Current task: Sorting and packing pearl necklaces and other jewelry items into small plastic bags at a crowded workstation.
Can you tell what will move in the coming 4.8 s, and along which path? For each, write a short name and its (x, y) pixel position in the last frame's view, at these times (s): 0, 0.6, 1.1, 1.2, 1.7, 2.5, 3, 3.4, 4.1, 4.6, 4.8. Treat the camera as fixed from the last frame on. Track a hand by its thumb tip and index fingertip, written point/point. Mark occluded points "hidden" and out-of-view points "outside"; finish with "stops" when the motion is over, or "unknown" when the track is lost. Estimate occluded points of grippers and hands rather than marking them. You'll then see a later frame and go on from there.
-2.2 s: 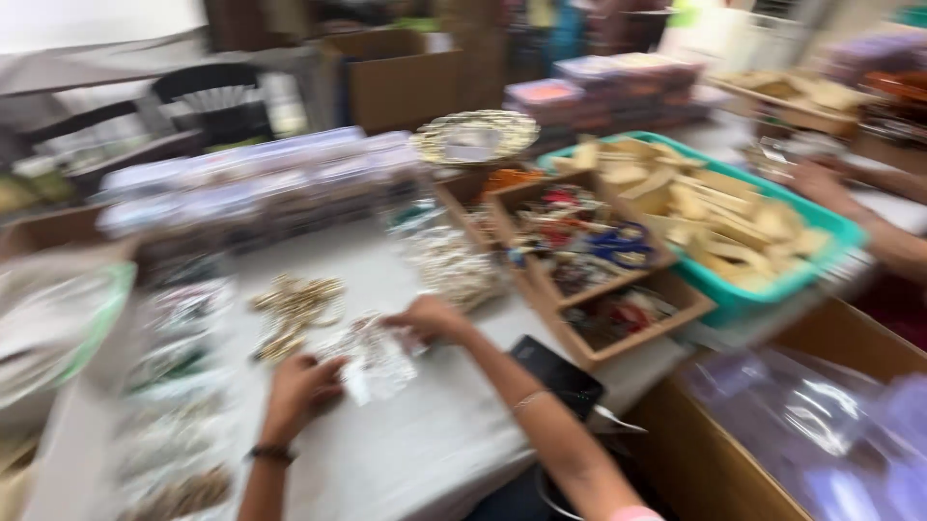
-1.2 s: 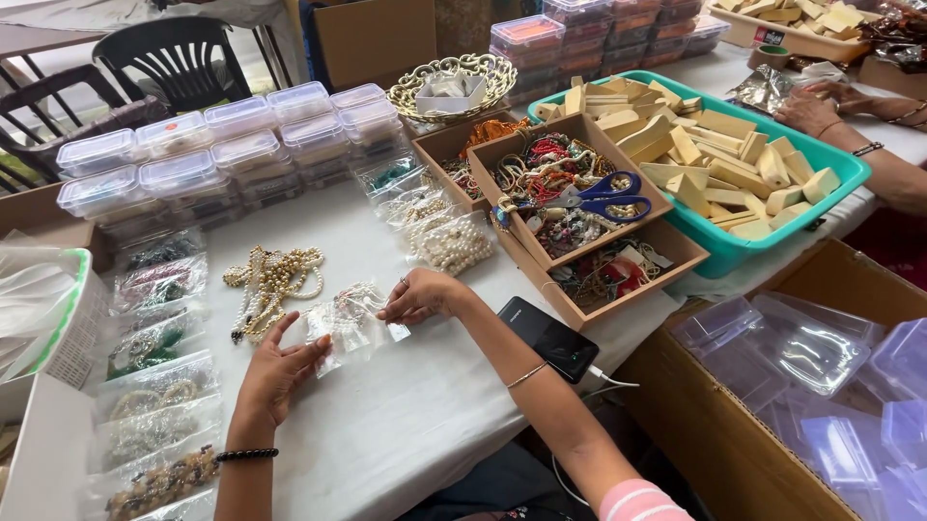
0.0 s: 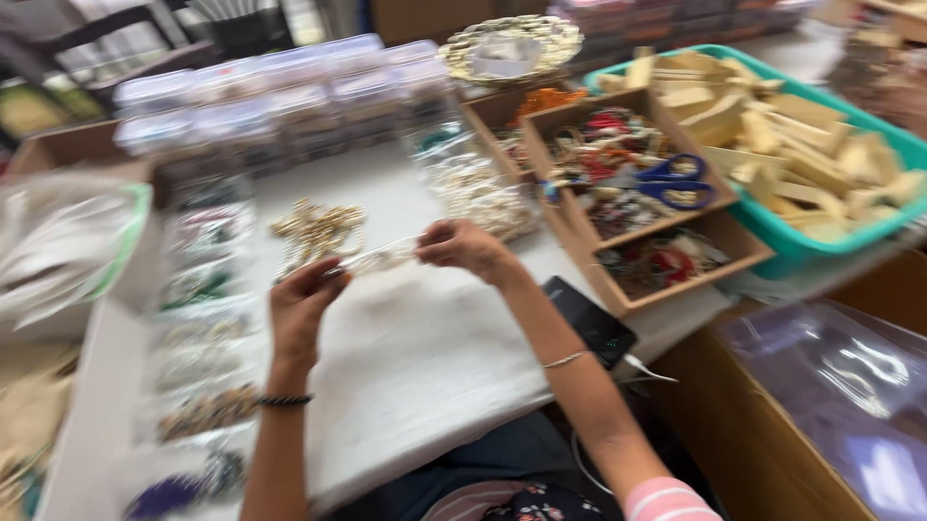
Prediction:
clear plastic bag of pearl jewelry: (381, 260) (381, 250) (377, 254) (378, 255) (382, 246) (380, 251) (369, 237) (368, 249) (372, 253) (365, 272) (366, 271)
left hand: (340, 281)/(334, 259) (349, 273)/(341, 250) (356, 276)/(315, 227) (355, 275)/(313, 229) (347, 265)/(346, 248) (344, 267)/(344, 254) (345, 273)/(337, 249) (342, 274)/(334, 250) (337, 265)/(328, 260) stops
right hand: (420, 253)/(420, 244) (426, 239)/(431, 231) (425, 240)/(430, 231) (422, 242)/(426, 229) (420, 247)/(409, 223) (422, 241)/(412, 230) (411, 238)/(403, 225) (410, 239)/(401, 226) (404, 238)/(403, 229) (398, 246)/(406, 243) (399, 247)/(402, 243)

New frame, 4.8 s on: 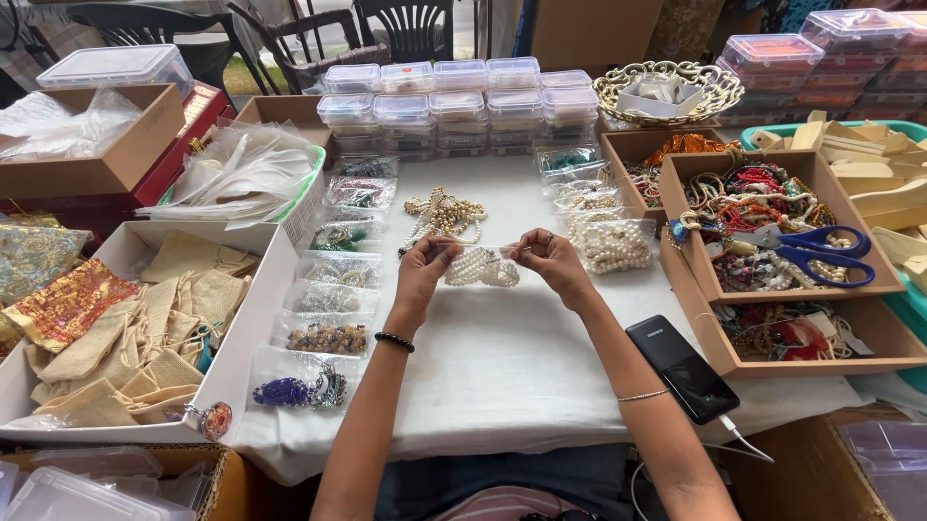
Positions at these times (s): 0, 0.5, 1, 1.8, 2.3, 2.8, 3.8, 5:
clear plastic bag of pearl jewelry: (481, 266) (482, 268) (481, 266) (480, 266) (475, 266) (487, 247) (579, 238) (665, 268)
left hand: (457, 248)/(455, 244) (463, 272)/(459, 259) (464, 273)/(459, 259) (463, 269)/(461, 255) (462, 270)/(460, 257) (471, 259)/(441, 241) (548, 244)/(550, 221) (659, 311)/(675, 298)
right hand: (516, 253)/(519, 249) (501, 277)/(501, 245) (500, 279)/(502, 252) (528, 248)/(522, 241) (503, 279)/(502, 252) (503, 261)/(508, 246) (462, 360)/(458, 335) (455, 370)/(429, 343)

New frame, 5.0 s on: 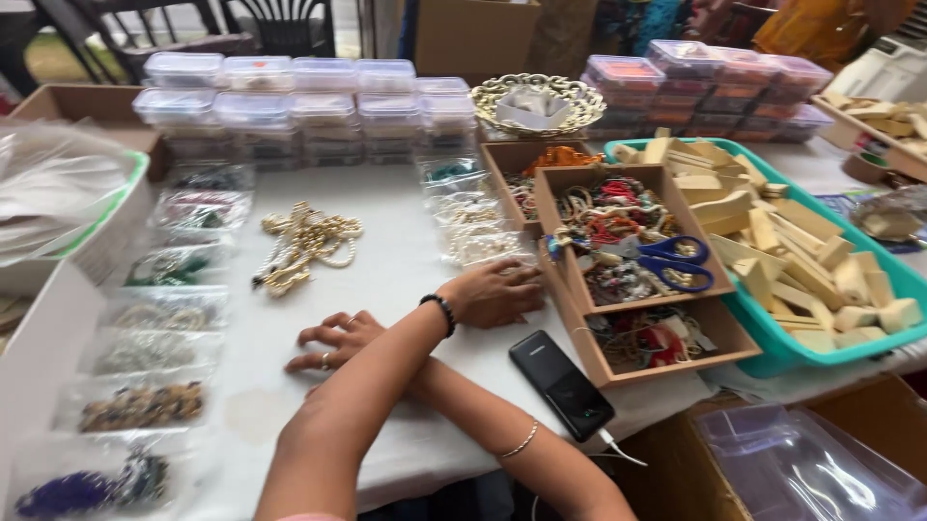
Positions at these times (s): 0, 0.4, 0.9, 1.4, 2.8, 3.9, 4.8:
clear plastic bag of pearl jewelry: (507, 278) (550, 335) stops
long gold and pearl necklace: (309, 240) (309, 240) (349, 274) (348, 283) (411, 259) (381, 348) (423, 306)
white pearl strands with black beads: (268, 272) (268, 272) (293, 279) (307, 279) (342, 286) (341, 259) (380, 197)
left hand: (522, 313)/(536, 299) (380, 142)/(355, 124) (381, 274)/(388, 257) (404, 293)/(413, 273) (260, 234)/(301, 247) (228, 243)/(255, 239) (354, 275)/(349, 275)
right hand: (318, 394)/(285, 367) (448, 265)/(439, 257) (401, 284)/(401, 237) (391, 301)/(384, 290) (494, 227)/(489, 233) (351, 228)/(353, 227) (530, 213)/(518, 233)

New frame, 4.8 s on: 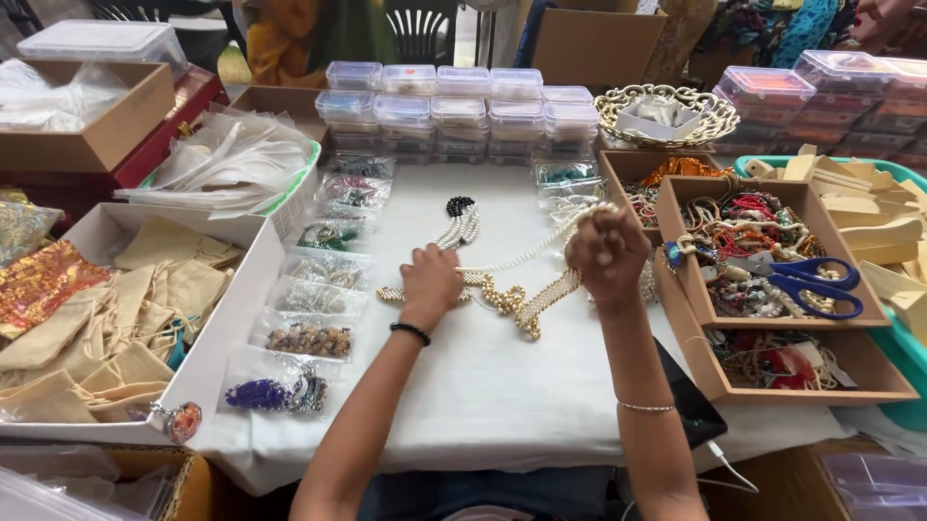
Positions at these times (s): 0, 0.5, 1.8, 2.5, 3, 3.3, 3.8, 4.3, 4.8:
long gold and pearl necklace: (511, 295) (496, 294) (476, 275) (477, 280) (486, 280) (490, 287) (489, 290) (500, 296) (489, 293)
left hand: (451, 264)/(446, 264) (445, 176)/(437, 195) (414, 340)/(414, 308) (456, 309)/(460, 299) (497, 415)/(492, 394) (515, 459)/(512, 447) (533, 428)/(557, 425) (492, 274)/(474, 235) (474, 279)/(484, 226)
right hand: (623, 211)/(610, 227) (573, 218)/(559, 236) (562, 308)/(548, 289) (512, 393)/(503, 380) (513, 328)/(499, 325) (503, 329)/(479, 313) (520, 323)/(505, 317) (548, 280)/(537, 272) (499, 303)/(505, 285)

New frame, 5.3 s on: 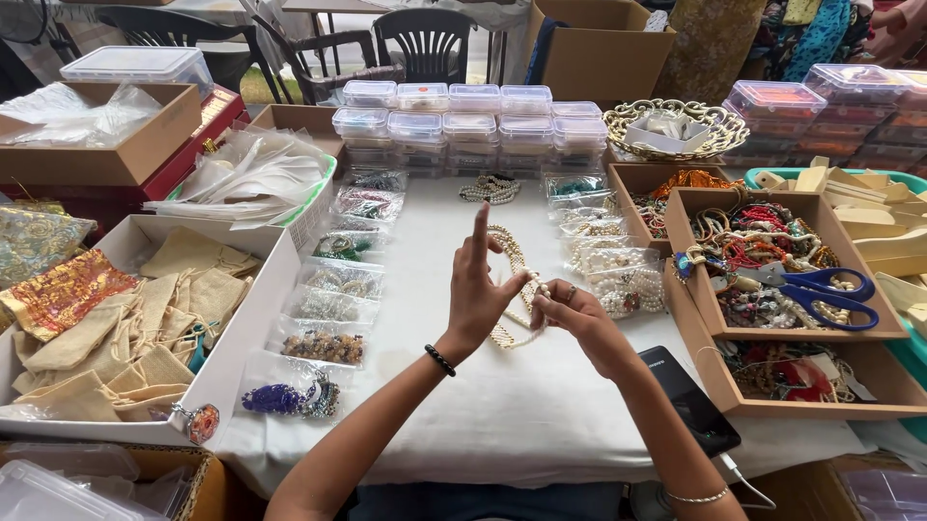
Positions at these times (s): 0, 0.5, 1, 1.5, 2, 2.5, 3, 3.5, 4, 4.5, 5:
long gold and pearl necklace: (511, 287) (512, 277) (512, 255) (500, 259) (502, 267) (497, 261) (508, 247) (515, 231) (488, 256) (477, 259) (480, 263)
left hand: (527, 275)/(485, 208) (491, 253)/(483, 251) (502, 218)/(474, 211) (486, 230)/(472, 219) (492, 234)/(474, 225) (493, 234)/(493, 215) (484, 252)/(484, 239) (461, 227)/(465, 234) (445, 210)/(448, 214) (465, 222)/(472, 207) (488, 232)/(500, 223)
right hand: (542, 299)/(535, 306) (512, 215)/(514, 200) (526, 235)/(521, 227) (515, 239)/(509, 233) (508, 241)/(515, 216) (498, 242)/(493, 228) (535, 214)/(525, 215) (564, 206)/(560, 209) (519, 258)/(523, 249) (508, 240)/(503, 238) (484, 256)/(480, 251)

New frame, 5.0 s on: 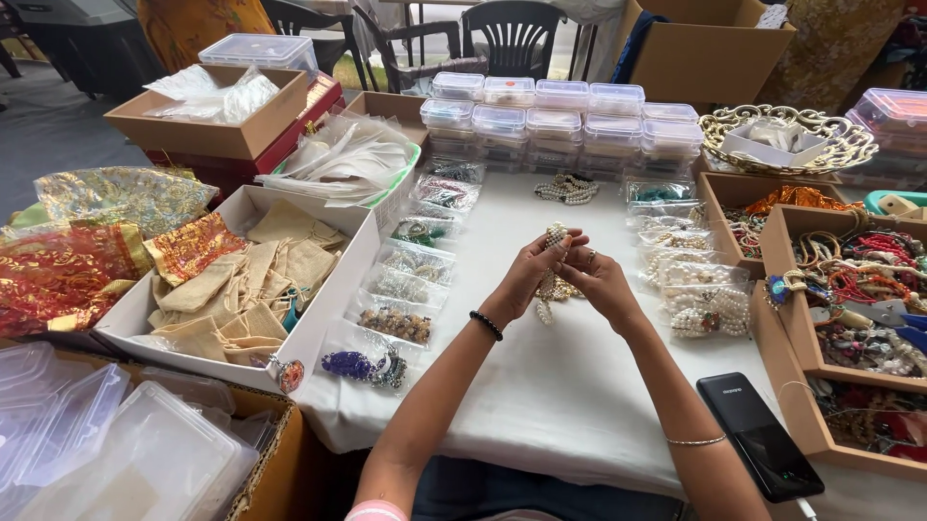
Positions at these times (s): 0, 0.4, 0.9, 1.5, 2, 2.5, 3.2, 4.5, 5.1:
long gold and pearl necklace: (553, 272) (565, 262) (565, 260) (573, 262) (554, 263) (554, 279) (559, 282) (559, 298) (539, 256)
left hand: (567, 241)/(580, 232) (550, 229)/(576, 219) (569, 256)/(562, 249) (573, 279)/(561, 245) (531, 215)/(540, 197) (554, 230)/(583, 217) (563, 238)/(584, 217) (573, 269)/(577, 294) (482, 193)/(525, 195)
right hand: (558, 265)/(554, 259) (574, 254)/(561, 256) (633, 235)/(617, 244) (608, 242)/(610, 238) (573, 287)/(575, 268) (556, 273)/(555, 265) (568, 262)/(562, 254) (576, 314)/(557, 261) (574, 266)/(574, 261)

